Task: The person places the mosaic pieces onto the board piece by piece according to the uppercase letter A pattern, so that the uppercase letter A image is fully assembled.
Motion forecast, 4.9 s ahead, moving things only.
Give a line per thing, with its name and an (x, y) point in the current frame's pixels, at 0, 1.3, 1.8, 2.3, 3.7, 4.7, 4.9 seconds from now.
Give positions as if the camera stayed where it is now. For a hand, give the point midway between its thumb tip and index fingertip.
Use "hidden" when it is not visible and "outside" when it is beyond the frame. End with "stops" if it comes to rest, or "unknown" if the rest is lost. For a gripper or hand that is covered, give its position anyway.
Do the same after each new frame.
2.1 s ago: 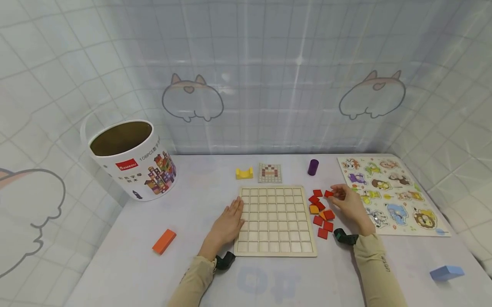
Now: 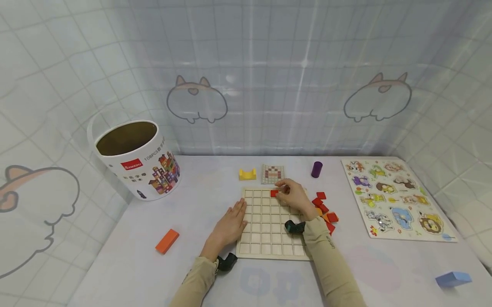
red square mosaic tile: (321, 195) (321, 195) (321, 194) (319, 188) (279, 187) (267, 199) (266, 200)
right hand: (270, 191) (318, 193) (317, 195) (316, 190) (274, 187) (261, 200) (260, 201)

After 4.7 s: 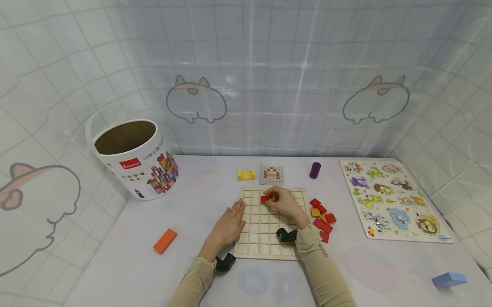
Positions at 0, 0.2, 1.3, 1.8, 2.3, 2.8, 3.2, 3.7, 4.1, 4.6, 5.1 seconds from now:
red square mosaic tile: (330, 217) (330, 217) (330, 217) (330, 217) (330, 217) (330, 217) (331, 218) (330, 215) (325, 204) (302, 189) (286, 194)
right hand: (258, 200) (258, 201) (270, 191) (291, 187) (311, 194) (321, 209) (325, 221) (326, 218) (320, 207) (297, 193) (280, 196)

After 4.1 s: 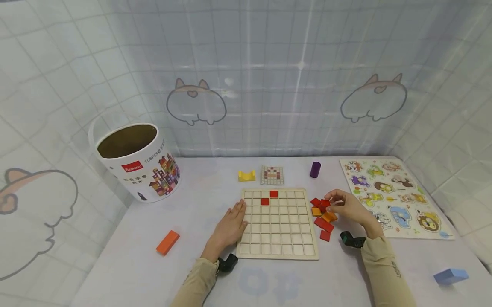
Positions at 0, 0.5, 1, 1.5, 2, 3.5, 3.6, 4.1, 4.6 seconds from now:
red square mosaic tile: (325, 203) (303, 189) (286, 193) (283, 198) stops
right hand: (321, 206) (298, 192) (281, 196) (276, 200) (277, 202) (317, 191) (319, 195) (318, 205) (317, 204)

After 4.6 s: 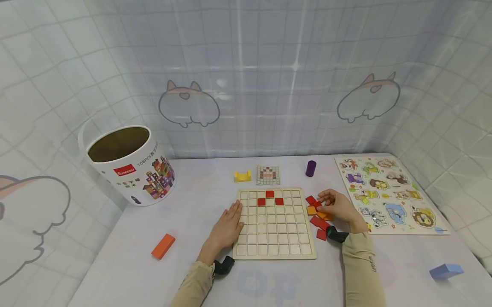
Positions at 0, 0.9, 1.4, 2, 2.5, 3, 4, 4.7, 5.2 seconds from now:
red square mosaic tile: (317, 204) (314, 193) (292, 189) (261, 202) (252, 208) stops
right hand: (313, 203) (312, 195) (287, 193) (256, 204) (247, 210) (246, 213) (300, 185) (306, 198) (310, 195)

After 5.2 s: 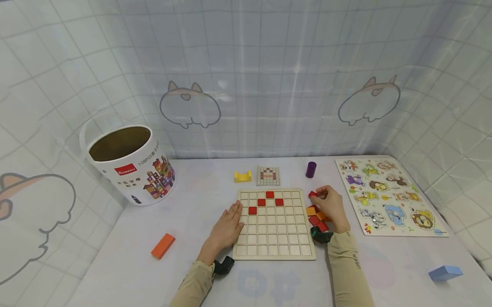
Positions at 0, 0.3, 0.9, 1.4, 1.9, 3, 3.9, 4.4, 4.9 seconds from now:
red square mosaic tile: (312, 195) (312, 191) (295, 191) (273, 196) (261, 201) (252, 219) stops
right hand: (309, 196) (310, 192) (291, 193) (267, 199) (255, 206) (246, 224) (279, 205) (310, 204) (310, 208)

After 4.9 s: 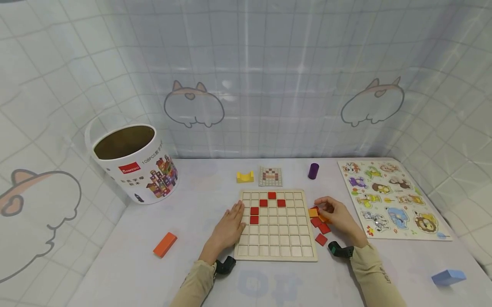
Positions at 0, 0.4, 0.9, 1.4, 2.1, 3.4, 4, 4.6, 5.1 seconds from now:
red square mosaic tile: (317, 210) (317, 208) (319, 202) (307, 191) (278, 194) (254, 228) stops
right hand: (312, 209) (311, 211) (315, 204) (303, 193) (271, 197) (247, 231) (248, 225) (288, 195) (307, 202)

